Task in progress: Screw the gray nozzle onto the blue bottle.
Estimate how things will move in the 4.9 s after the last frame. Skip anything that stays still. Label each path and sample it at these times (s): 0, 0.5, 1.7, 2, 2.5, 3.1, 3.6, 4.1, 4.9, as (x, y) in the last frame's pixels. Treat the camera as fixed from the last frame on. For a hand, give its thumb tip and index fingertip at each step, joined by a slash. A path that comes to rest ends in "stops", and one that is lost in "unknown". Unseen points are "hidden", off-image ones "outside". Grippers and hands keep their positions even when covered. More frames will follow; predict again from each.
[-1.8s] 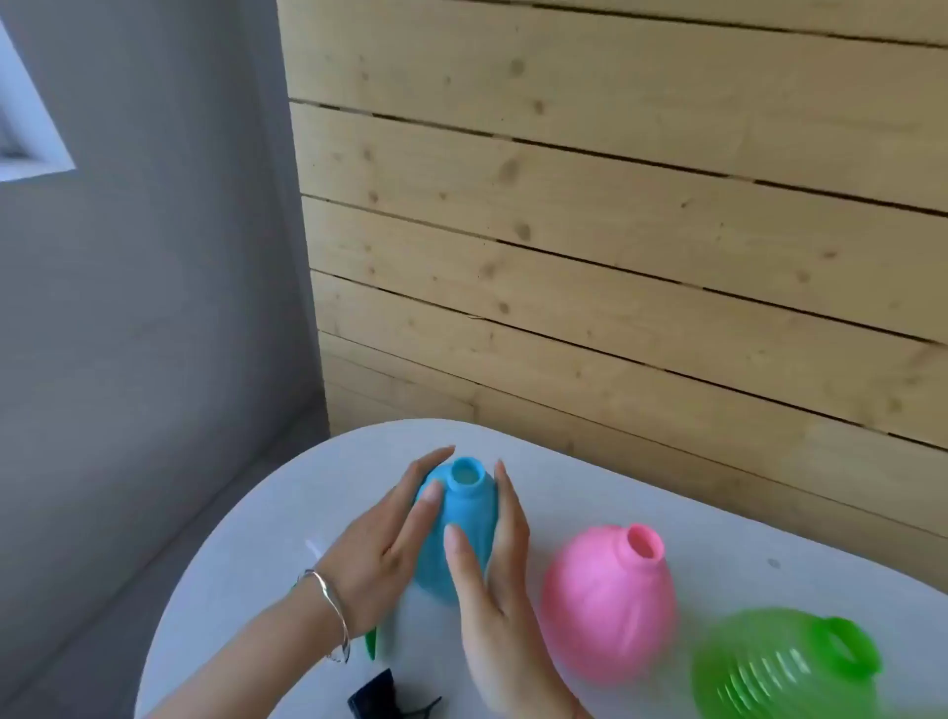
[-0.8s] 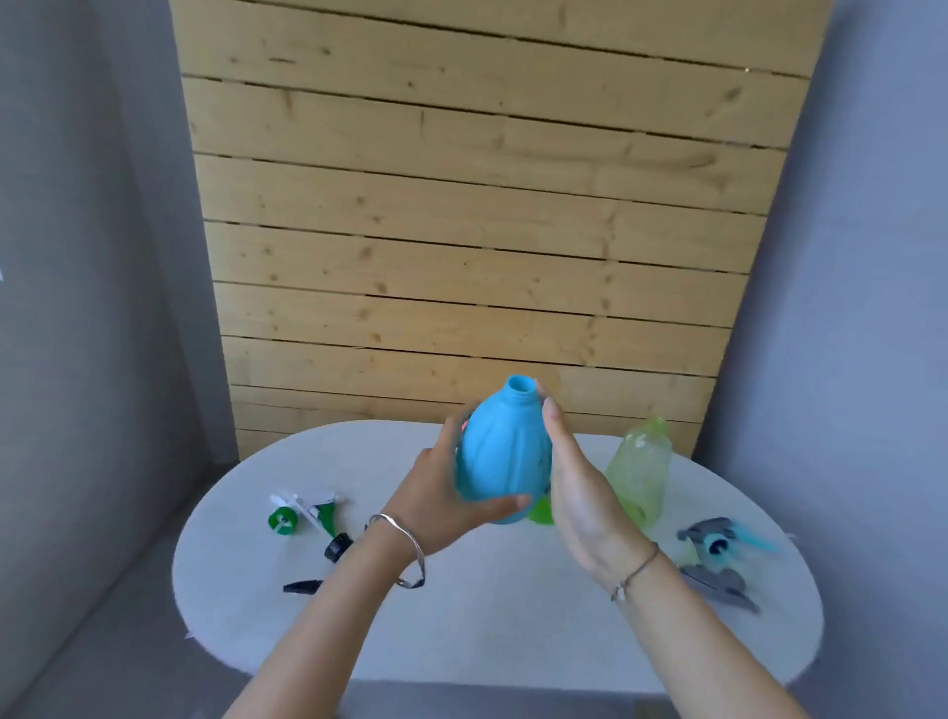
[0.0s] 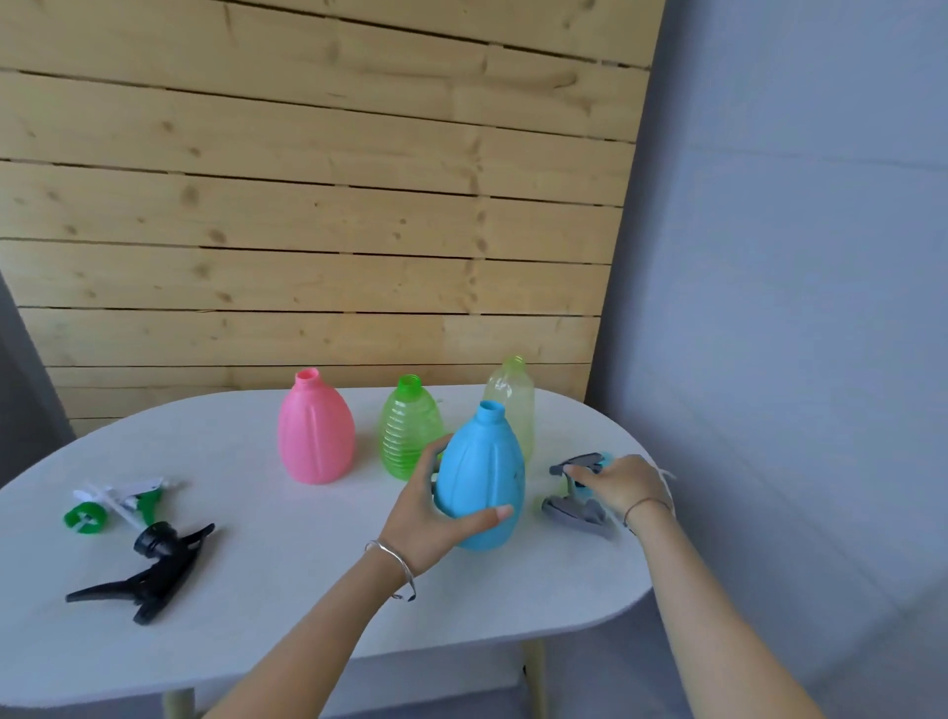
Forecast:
blue bottle: (481, 477) (471, 474) (300, 507) (308, 506) (300, 468) (315, 447) (320, 457) (317, 446) (274, 470)
gray spray nozzle with blue collar: (582, 467) (592, 421) (424, 330) (365, 373) (382, 366) (417, 367) (415, 372) (424, 374) (363, 364)
left hand: (508, 517)/(466, 440) (496, 513)/(450, 437) (332, 549)/(304, 460) (339, 543)/(319, 455) (270, 434)/(318, 441) (276, 435)/(325, 440) (269, 430)/(336, 446) (278, 441)/(316, 428) (236, 433)/(321, 452)
right hand: (568, 465)/(606, 491) (580, 424)/(613, 458) (403, 356)/(396, 338) (345, 411)/(335, 385) (362, 398)/(350, 379) (397, 384)/(386, 372) (388, 389)/(378, 378) (403, 385)/(388, 377) (347, 391)/(339, 368)

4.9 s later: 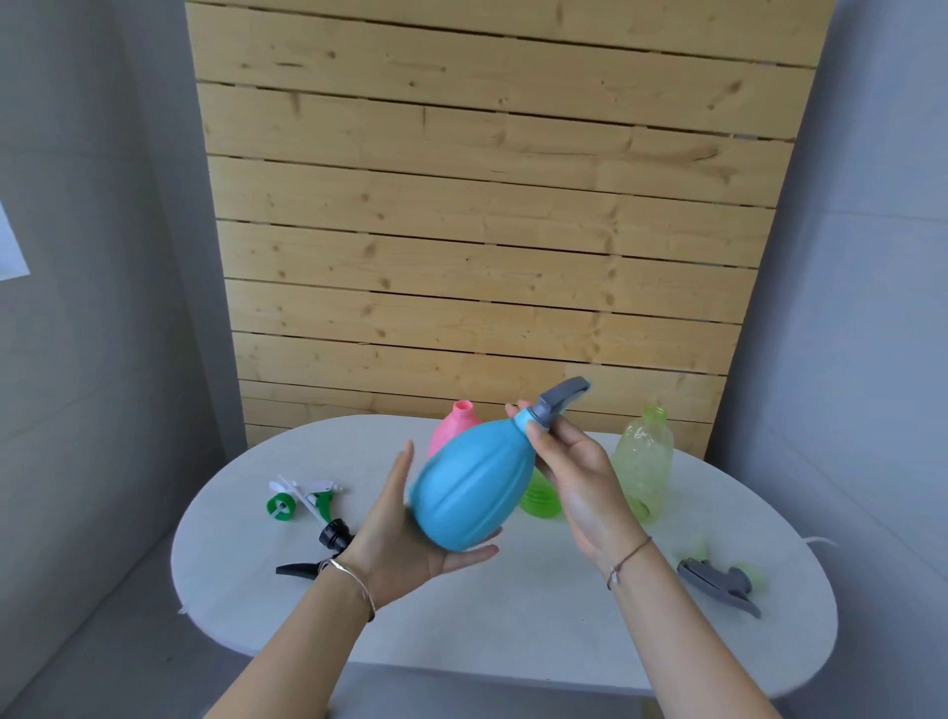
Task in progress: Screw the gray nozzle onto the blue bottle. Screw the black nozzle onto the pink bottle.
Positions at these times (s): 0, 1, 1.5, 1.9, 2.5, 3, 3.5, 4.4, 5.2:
blue bottle: (472, 483) (356, 433) (370, 459) stops
gray spray nozzle with blue collar: (554, 400) (389, 344) (379, 379) (373, 379) stops
pink bottle: (455, 428) (455, 428) (455, 428) (455, 428) (455, 428) (420, 456) (363, 485) (147, 502) (226, 463)
black spray nozzle: (324, 550) (324, 550) (324, 550) (324, 550) (324, 550) (324, 550) (324, 550) (338, 560) (413, 472)
left hand: (433, 448)/(485, 475) (279, 430)/(298, 440) (296, 480)/(291, 472) (308, 477)/(305, 469) (323, 475)/(322, 467) (377, 474)/(361, 450) (412, 536)/(382, 461) (199, 541)/(170, 474) (276, 497)/(238, 447)
right hand: (526, 423)/(519, 402) (365, 381)/(369, 359) (366, 415)/(368, 398) (364, 421)/(368, 399) (386, 413)/(400, 375) (454, 428)/(454, 409) (434, 431)/(442, 418) (314, 545)/(352, 524) (421, 445)/(434, 449)

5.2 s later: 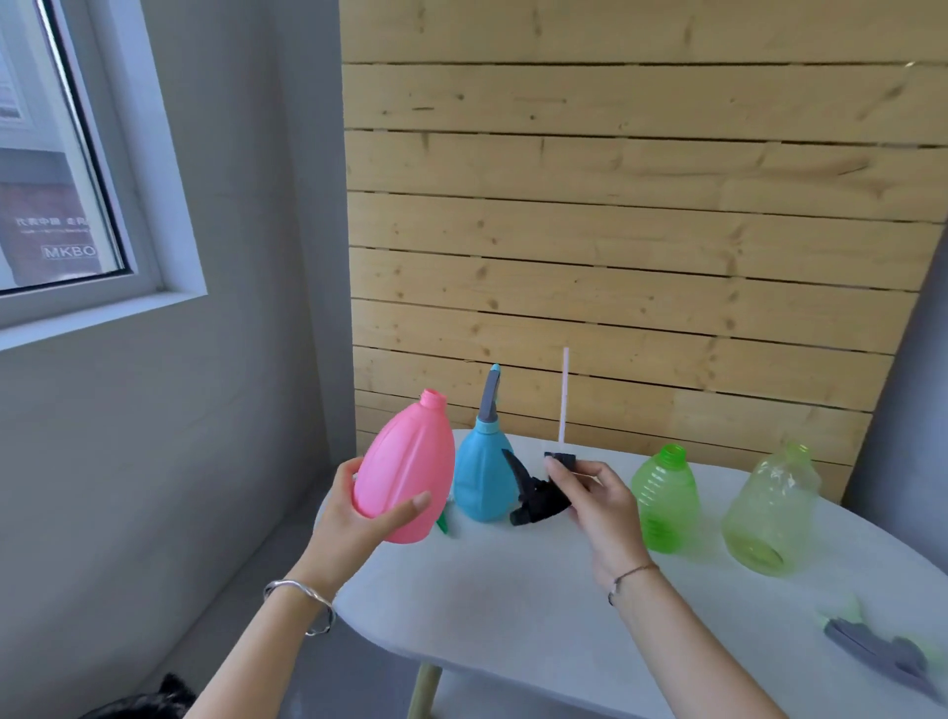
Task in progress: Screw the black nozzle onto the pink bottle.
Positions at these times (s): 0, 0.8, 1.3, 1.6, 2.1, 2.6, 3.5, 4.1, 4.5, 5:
pink bottle: (406, 468) (621, 472) (613, 475) (609, 494) (655, 516) (670, 527) (645, 522) (651, 493) (648, 499) (664, 498)
black spray nozzle: (539, 491) (790, 521) (781, 522) (787, 526) (741, 494) (753, 473) (733, 451) (748, 459) (742, 459) (759, 445)
left hand: (423, 502)/(381, 453) (580, 480)/(565, 470) (569, 479)/(555, 465) (568, 494)/(552, 475) (601, 499)/(594, 499) (619, 499)/(623, 528) (582, 480)/(623, 525) (607, 484)/(597, 473) (590, 468)/(602, 490) (623, 490)/(610, 476)
right hand: (545, 465)/(557, 469) (773, 488)/(766, 479) (749, 498)/(751, 502) (752, 499)/(777, 513) (730, 480)/(716, 475) (712, 469)/(705, 459) (693, 465)/(670, 453) (700, 459)/(690, 452) (697, 459)/(690, 453) (708, 450)/(700, 437)

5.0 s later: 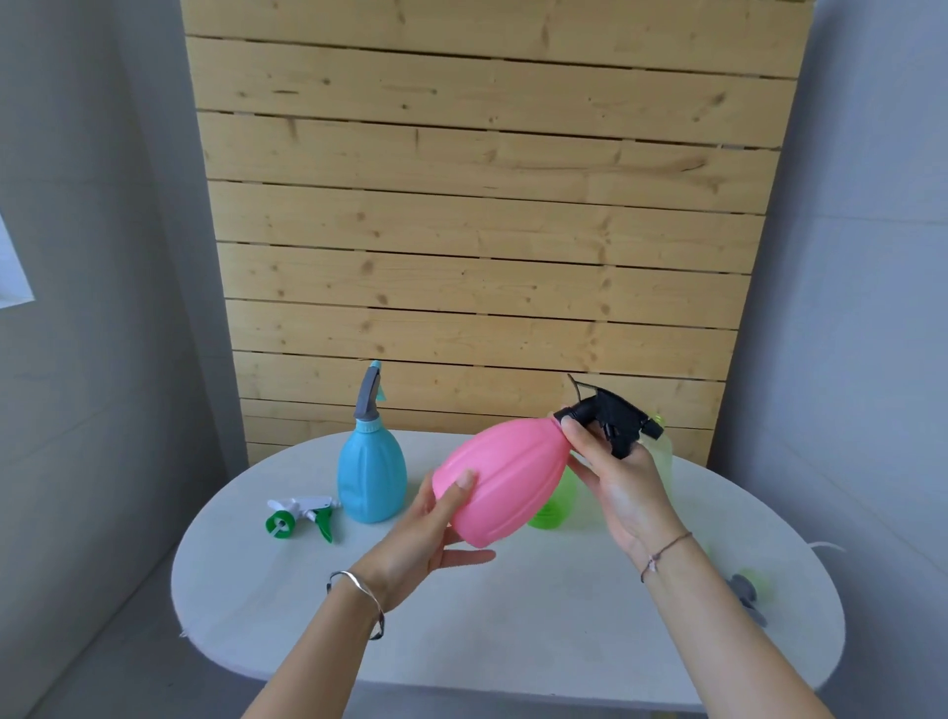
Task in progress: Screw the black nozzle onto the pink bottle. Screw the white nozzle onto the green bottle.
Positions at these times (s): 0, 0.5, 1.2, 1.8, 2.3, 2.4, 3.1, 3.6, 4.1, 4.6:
pink bottle: (501, 479) (525, 516) (475, 486) (457, 472) stops
black spray nozzle: (609, 418) (561, 398) (535, 401) (476, 395) (467, 404) (467, 404) (464, 403) stops
green ribbed bottle: (555, 504) (555, 504) (555, 504) (555, 504) (555, 504) (555, 504) (555, 504) (555, 504) (491, 480) (272, 523)
left hand: (482, 475)/(481, 463) (537, 555)/(531, 516) (503, 540)/(452, 462) (388, 454)/(369, 434) (399, 481)/(396, 468) (398, 480)/(395, 467) (408, 485)/(408, 471) (428, 496)/(434, 487) (444, 515)/(451, 504) (444, 539)/(404, 460)
right hand: (563, 428)/(560, 416) (547, 412)/(522, 405) (502, 420)/(501, 420) (455, 423)/(458, 402) (450, 445)/(454, 421) (450, 444)/(455, 422) (451, 450)/(458, 424) (513, 428)/(521, 394) (543, 452)/(543, 428) (429, 447)/(438, 426)

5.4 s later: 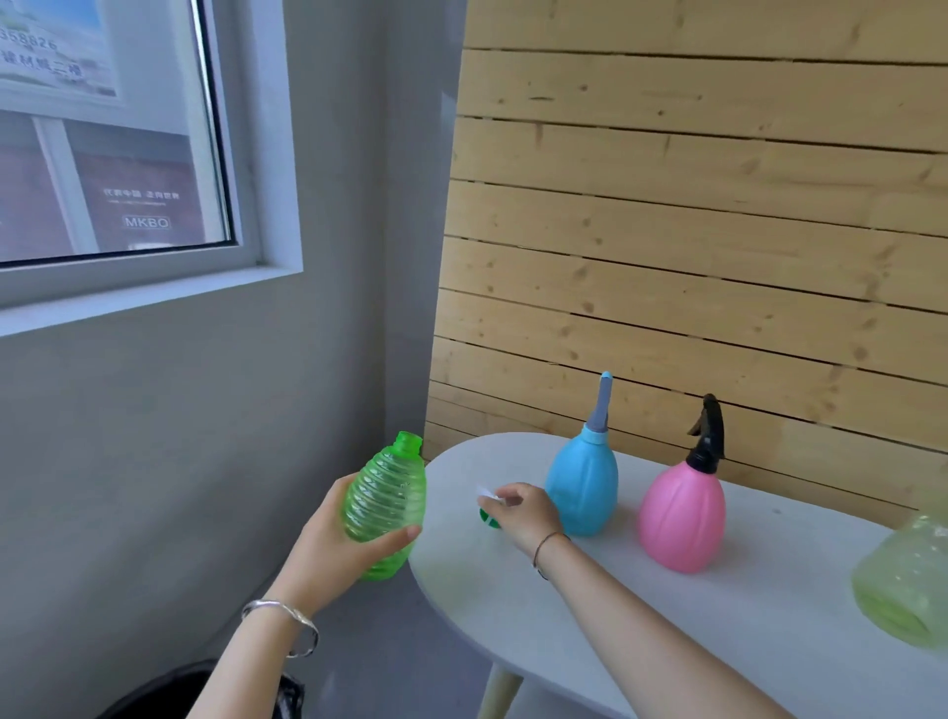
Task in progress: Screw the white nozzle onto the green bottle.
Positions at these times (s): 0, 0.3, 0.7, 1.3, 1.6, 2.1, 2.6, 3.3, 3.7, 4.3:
green ribbed bottle: (385, 506) (376, 502) (396, 500) (609, 520) (715, 559) (761, 584) (800, 582) (796, 620) (789, 627) (774, 623)
white spray nozzle with green trigger: (490, 506) (483, 507) (488, 489) (728, 430) (861, 428) outside (893, 458) (839, 522) (826, 518) (812, 524)
left hand: (417, 536)/(383, 478) (412, 535)/(377, 477) (432, 530)/(394, 471) (628, 559)/(584, 488) (731, 601)/(676, 519) (778, 630)/(722, 540) (824, 630)/(771, 544) (830, 677)/(792, 578) (851, 525)/(820, 488) (822, 528)/(846, 522)
right hand: (478, 495)/(492, 496) (466, 496)/(485, 500) (478, 493)/(496, 487) (740, 451)/(730, 435) (873, 458)/(855, 432) outside (866, 481)/(908, 482) (814, 563)/(818, 535) (765, 551)/(794, 546) (789, 568)/(764, 534)

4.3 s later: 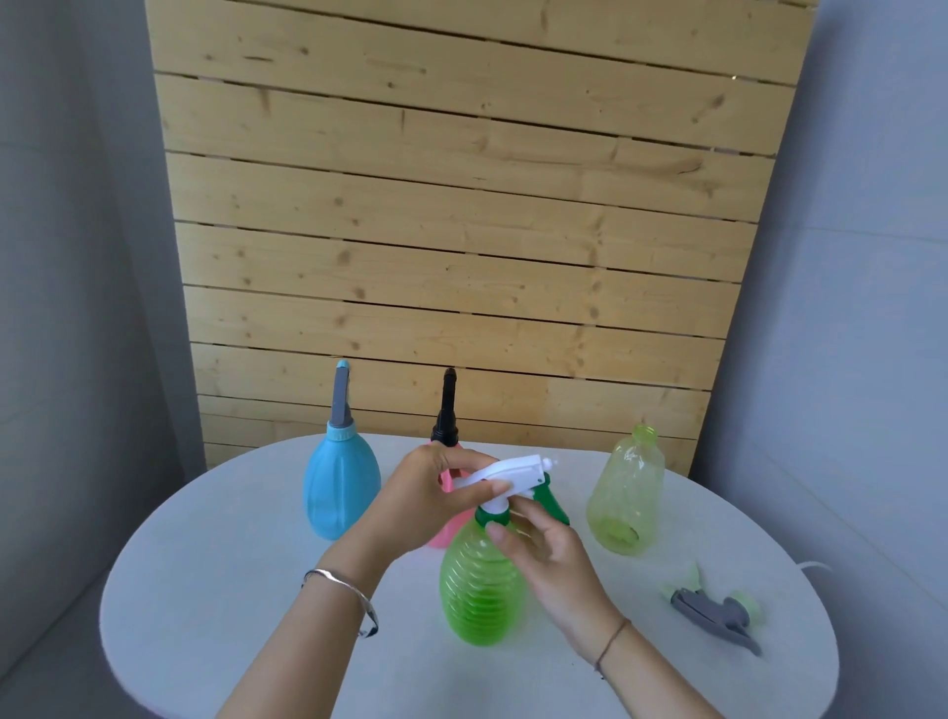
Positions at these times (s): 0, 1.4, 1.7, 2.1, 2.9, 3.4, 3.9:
green ribbed bottle: (481, 583) (481, 583) (481, 583) (481, 583) (513, 544) (528, 500) (512, 476)
white spray nozzle with green trigger: (511, 480) (511, 483) (512, 482) (510, 481) (582, 443) (625, 430) (596, 409)
left hand: (508, 484)/(521, 475) (508, 482)/(518, 473) (507, 484)/(516, 471) (507, 485)/(518, 475) (521, 546)/(496, 480) (521, 494)/(520, 482) (542, 531)/(480, 456)
right hand: (488, 528)/(479, 499) (483, 517)/(476, 492) (477, 528)/(476, 495) (489, 530)/(485, 499) (545, 467)/(529, 458) (597, 440)/(569, 430) (561, 432)/(541, 423)

